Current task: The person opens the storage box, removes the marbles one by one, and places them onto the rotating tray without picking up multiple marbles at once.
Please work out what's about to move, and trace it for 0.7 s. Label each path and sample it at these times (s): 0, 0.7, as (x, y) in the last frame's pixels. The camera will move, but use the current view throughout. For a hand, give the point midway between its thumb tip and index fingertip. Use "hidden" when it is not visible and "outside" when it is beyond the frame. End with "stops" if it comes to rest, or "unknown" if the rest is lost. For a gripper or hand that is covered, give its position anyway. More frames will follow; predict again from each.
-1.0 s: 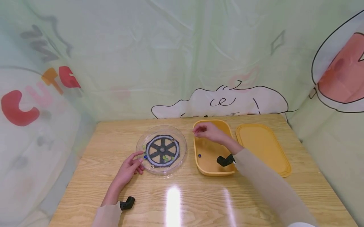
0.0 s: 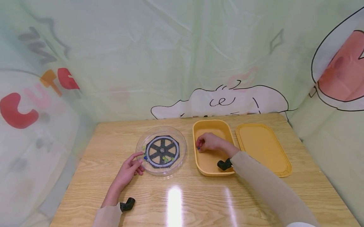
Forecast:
small dark blue marble: (198, 148) (197, 136)
right hand: (206, 149) (203, 138)

